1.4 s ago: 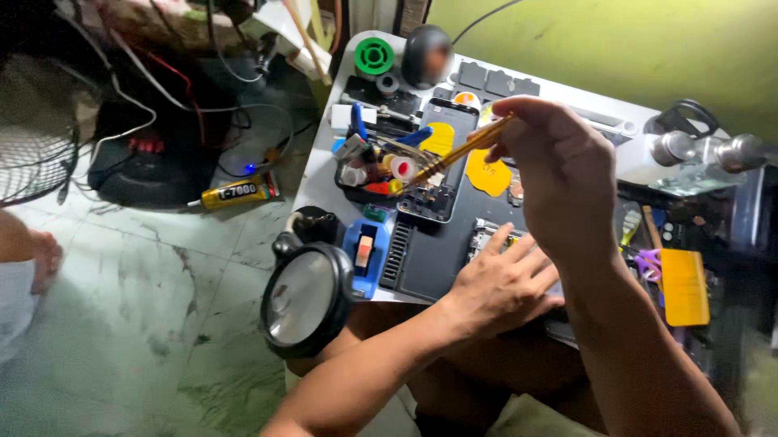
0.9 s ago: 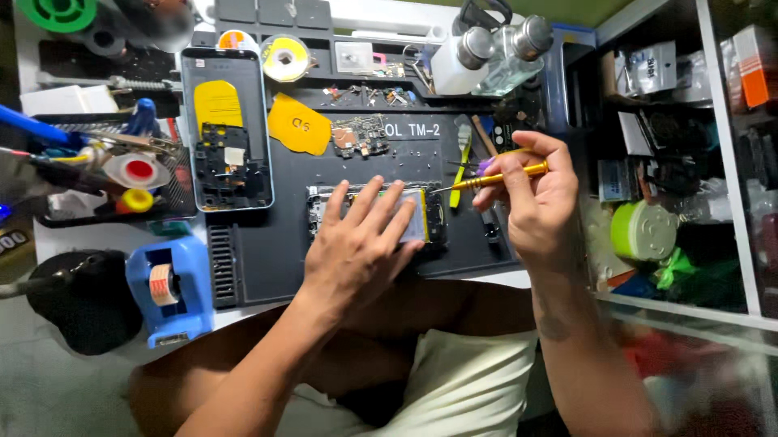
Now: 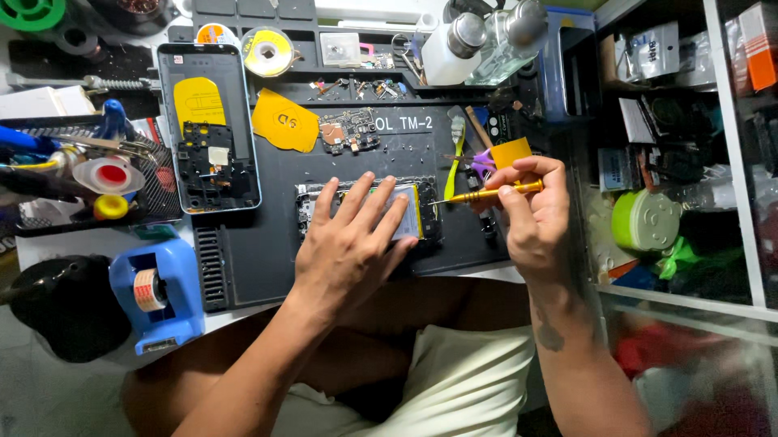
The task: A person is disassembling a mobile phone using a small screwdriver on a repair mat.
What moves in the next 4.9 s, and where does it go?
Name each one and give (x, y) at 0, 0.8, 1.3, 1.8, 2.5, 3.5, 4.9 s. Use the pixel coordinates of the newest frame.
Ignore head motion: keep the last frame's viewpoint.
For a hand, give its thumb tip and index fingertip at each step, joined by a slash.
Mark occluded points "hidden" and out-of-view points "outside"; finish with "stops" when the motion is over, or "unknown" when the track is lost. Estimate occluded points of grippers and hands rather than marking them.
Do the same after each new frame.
gold precision screwdriver: (489, 193) (469, 206) (493, 195) (483, 191) (469, 170) (468, 169) (472, 176)
right hand: (506, 185)/(519, 163) (490, 203)/(505, 196) (511, 191)/(521, 178) (491, 190)/(495, 176) (458, 160)/(463, 161) (459, 167)/(458, 150) (459, 173)/(459, 167)

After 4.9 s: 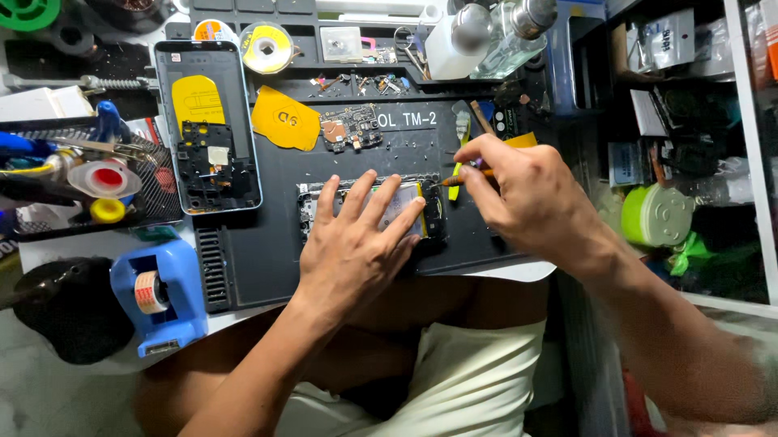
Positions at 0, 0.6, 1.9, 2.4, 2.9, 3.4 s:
gold precision screwdriver: (474, 175) hidden (458, 168) (463, 171) (467, 168) (528, 176)
left hand: (415, 235)/(419, 202) (417, 235)/(420, 202) (415, 233)/(418, 201) (414, 232)/(418, 200) (415, 234)/(420, 200) (408, 239)/(401, 181)
right hand: (461, 172)/(461, 166) (446, 173)/(443, 156) (467, 178)/(420, 137) (460, 177)/(428, 133) (447, 193)/(432, 133) (538, 185)/(537, 174)

